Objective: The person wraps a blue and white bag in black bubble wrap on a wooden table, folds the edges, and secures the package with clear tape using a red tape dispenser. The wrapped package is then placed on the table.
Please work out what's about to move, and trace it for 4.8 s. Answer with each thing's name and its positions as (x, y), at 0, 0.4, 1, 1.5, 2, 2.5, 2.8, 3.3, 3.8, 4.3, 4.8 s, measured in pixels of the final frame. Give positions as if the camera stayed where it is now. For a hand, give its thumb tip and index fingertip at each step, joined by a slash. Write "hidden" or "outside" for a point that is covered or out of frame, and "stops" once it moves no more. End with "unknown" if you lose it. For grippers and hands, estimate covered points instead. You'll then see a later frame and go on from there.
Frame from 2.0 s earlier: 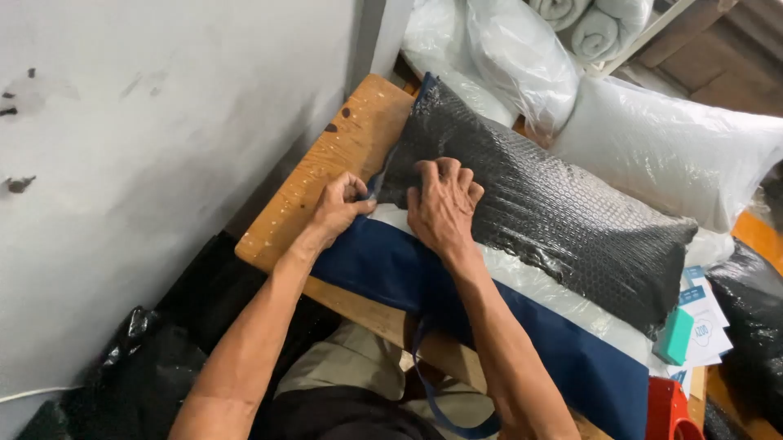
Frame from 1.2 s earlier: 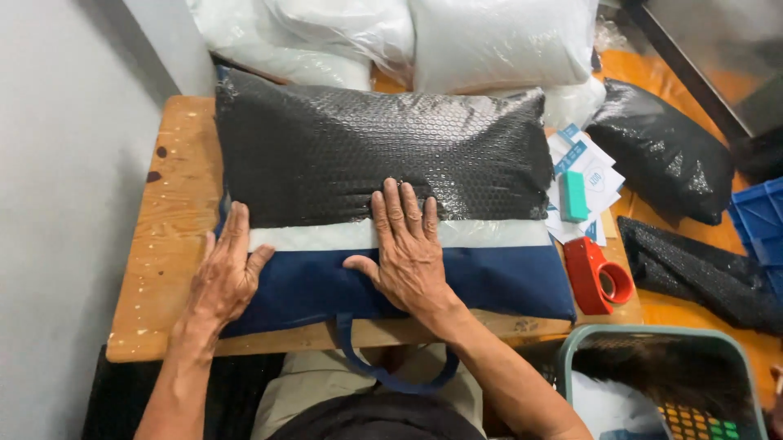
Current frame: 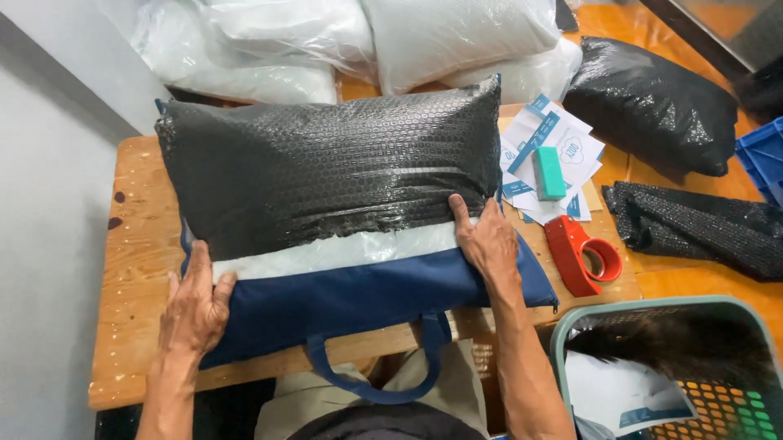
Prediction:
blue and white bag in black bubble wrap: (343, 214) (348, 209) (339, 208) (346, 199) (344, 177) (328, 61) (328, 61) (299, 100) (320, 201) (324, 201) (307, 143)
left hand: (231, 273)/(206, 241) (230, 266)/(207, 245) (177, 185)/(139, 182) (216, 99)/(178, 96) (174, 61)/(151, 62) outside outside unknown
right hand: (454, 197)/(487, 206) (464, 195)/(481, 213) (494, 151)/(521, 164) (447, 89)/(481, 78) (462, 52)/(483, 62) outside outside outside (453, 85)/(492, 76) (443, 109)/(467, 106) (460, 15)/(471, 15)

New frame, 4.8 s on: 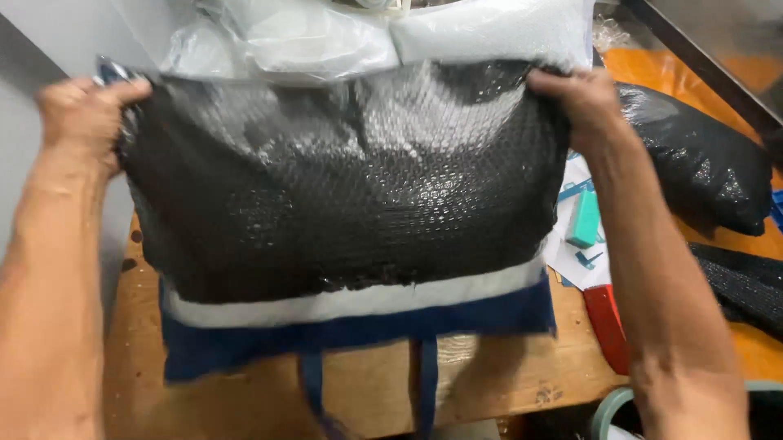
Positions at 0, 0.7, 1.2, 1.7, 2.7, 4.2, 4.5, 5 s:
blue and white bag in black bubble wrap: (349, 208) (366, 254) (363, 260) (366, 254) (367, 238) (373, 302) (376, 293) (374, 142)
left hand: (155, 90)/(114, 101) (164, 384)/(169, 363) (157, 337)/(157, 351) (171, 218)/(161, 218) (195, 131)/(185, 139) (193, 167)/(188, 182) (207, 170)/(183, 177) (40, 15)/outside
right hand: (525, 87)/(536, 86) (542, 346)/(545, 322) (560, 293)/(562, 302) (551, 202)/(552, 211) (502, 132)/(509, 139) (509, 163)/(513, 178) (507, 168)/(517, 176) (639, 12)/(635, 54)

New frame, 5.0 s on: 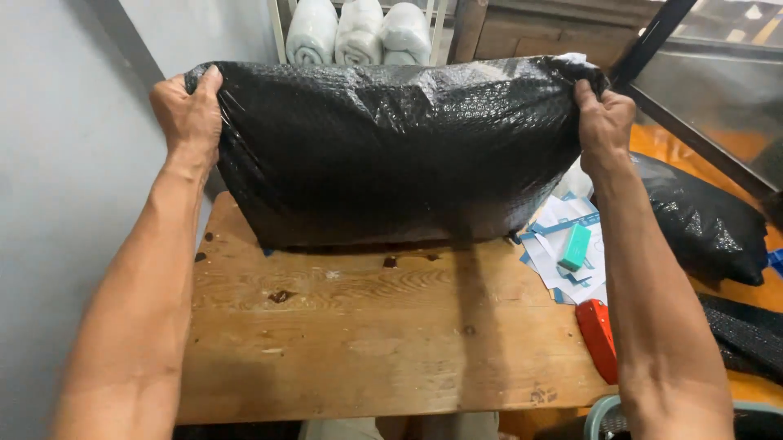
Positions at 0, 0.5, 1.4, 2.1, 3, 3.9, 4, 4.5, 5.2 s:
blue and white bag in black bubble wrap: (398, 156) (393, 246) (387, 294) (391, 297) (390, 295) (382, 290) (380, 291) (384, 288) (385, 289)
left hand: (217, 75)/(184, 104) (212, 287)/(209, 319) (223, 372)/(210, 357) (216, 364)/(209, 347) (244, 272)/(251, 266) (269, 230)/(251, 236) (269, 235)/(252, 239) (263, 239)/(246, 242) (265, 234)/(252, 240)
right hand: (578, 82)/(578, 107) (574, 280)/(566, 289) (573, 346)/(568, 340) (592, 309)/(597, 338) (524, 257)/(533, 257) (532, 239)/(530, 252) (533, 235)/(529, 250) (518, 222)/(543, 206) (467, 219)/(478, 208)

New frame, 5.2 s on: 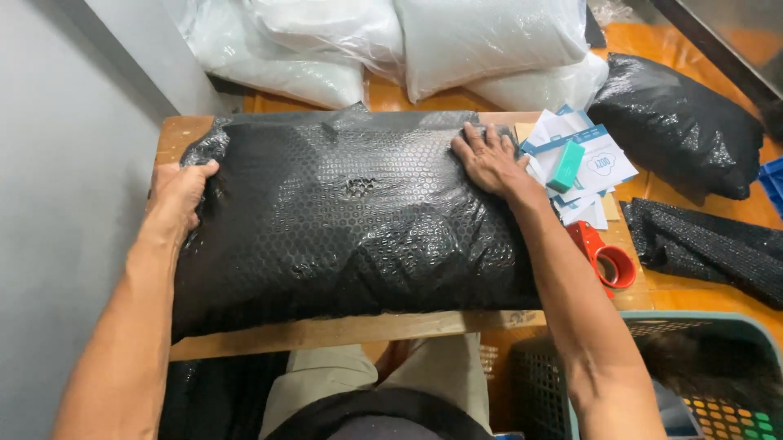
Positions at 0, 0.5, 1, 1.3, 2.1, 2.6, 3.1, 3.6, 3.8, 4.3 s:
blue and white bag in black bubble wrap: (361, 220) (363, 218) (371, 219) (371, 214) (351, 181) (357, 214) (353, 213) (352, 223) (357, 230) (365, 234)
left hand: (216, 165)/(203, 173) (226, 117)/(184, 134) (238, 140)/(218, 132) (214, 102)/(199, 102) (153, 239)/(142, 286) (186, 300)/(179, 317) (170, 300)/(143, 292) (177, 357)/(72, 375) (198, 389)/(184, 386) (211, 414)/(218, 411)
right hand: (449, 138)/(462, 125) (462, 129)/(496, 121) (471, 128)/(501, 131) (478, 104)/(497, 109) (533, 232)/(547, 203) (540, 248)/(541, 260) (555, 244)/(583, 222) (535, 303)/(550, 264) (551, 327)/(536, 312) (521, 371)/(514, 380)

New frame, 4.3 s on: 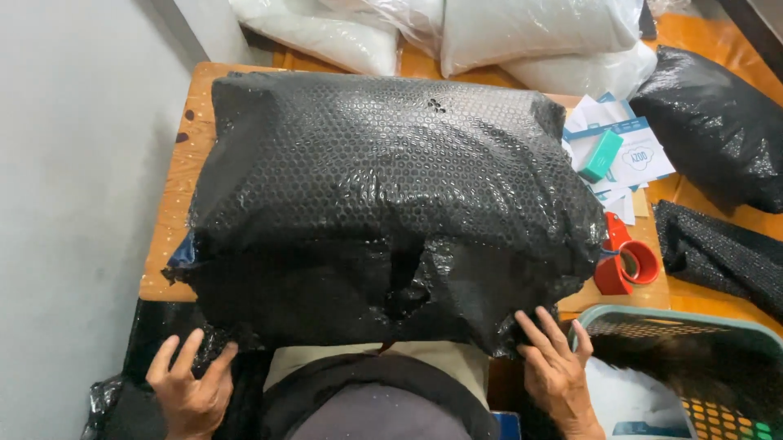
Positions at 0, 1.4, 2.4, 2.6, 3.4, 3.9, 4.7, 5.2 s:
blue and white bag in black bubble wrap: (391, 196) (389, 186) (385, 181) (393, 177) (392, 172) (396, 169) (394, 181) (402, 166)
left hand: (225, 350)/(232, 349) (375, 337)/(366, 273) (403, 278)/(398, 245) (405, 270)/(390, 252) (403, 263)/(378, 260) (388, 261)/(392, 249) (337, 309)/(337, 303) (325, 234)/(320, 236)
right hand: (531, 347)/(523, 355) (435, 313)/(453, 278) (432, 283)/(441, 253) (436, 288)/(445, 255) (440, 264)/(464, 245) (396, 263)/(402, 238) (503, 316)/(492, 305) (537, 245)/(536, 245)

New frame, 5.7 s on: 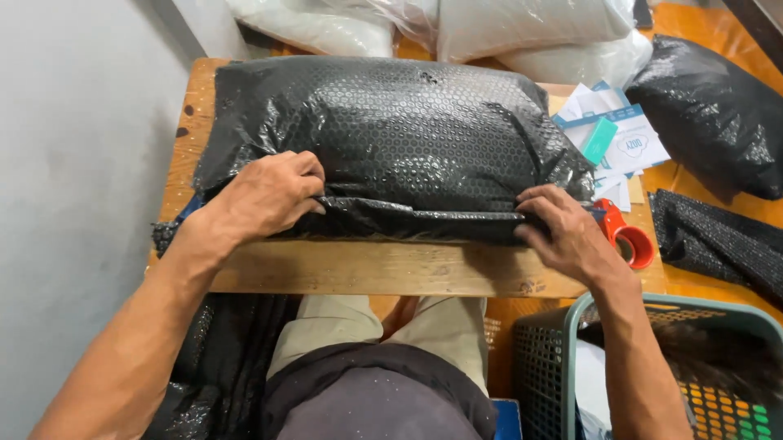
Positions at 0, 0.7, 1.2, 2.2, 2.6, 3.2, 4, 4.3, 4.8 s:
blue and white bag in black bubble wrap: (385, 149) (378, 153) (381, 154) (372, 155) (377, 142) (382, 139) (385, 136) (381, 131) (381, 142)
scrap of black bubble wrap: hidden hidden hidden (139, 178) (82, 156) outside hidden hidden hidden
left hand: (315, 207)/(309, 194) (314, 183)/(294, 192) (308, 208)/(279, 178) (155, 166)/(157, 151) (85, 119)/(66, 112) outside (197, 231)/(173, 229) (316, 193)/(310, 170) (283, 197)/(286, 216)
right hand: (512, 227)/(519, 212) (444, 198)/(457, 199) (445, 195)/(460, 195) (443, 193)/(460, 196) (437, 187)/(451, 192) (429, 195)/(444, 201) (426, 198)/(441, 203) (433, 195)/(444, 197) (432, 213)/(453, 210)

